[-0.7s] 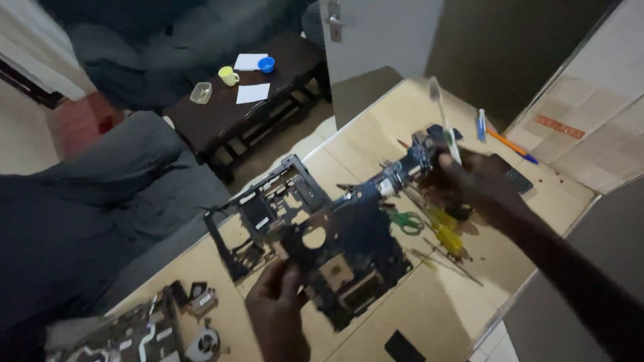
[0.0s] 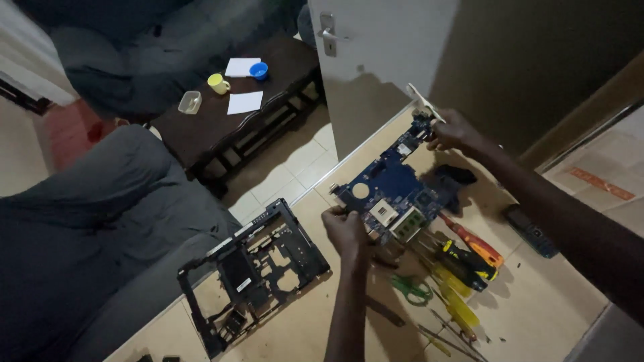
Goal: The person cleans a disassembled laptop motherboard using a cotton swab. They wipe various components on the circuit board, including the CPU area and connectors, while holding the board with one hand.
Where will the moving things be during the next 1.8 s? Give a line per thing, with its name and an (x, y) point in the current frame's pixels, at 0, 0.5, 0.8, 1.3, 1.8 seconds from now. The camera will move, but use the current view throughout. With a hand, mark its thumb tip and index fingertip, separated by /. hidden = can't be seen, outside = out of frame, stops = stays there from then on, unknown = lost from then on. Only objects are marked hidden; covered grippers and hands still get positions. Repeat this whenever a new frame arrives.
white toothbrush: (427, 105) (422, 118) (416, 121) stops
left hand: (352, 216)/(341, 213) (368, 217)/(359, 215) (376, 218)/(376, 217) stops
right hand: (431, 122)/(426, 116) (432, 135)/(430, 137) (433, 138)/(430, 137) stops

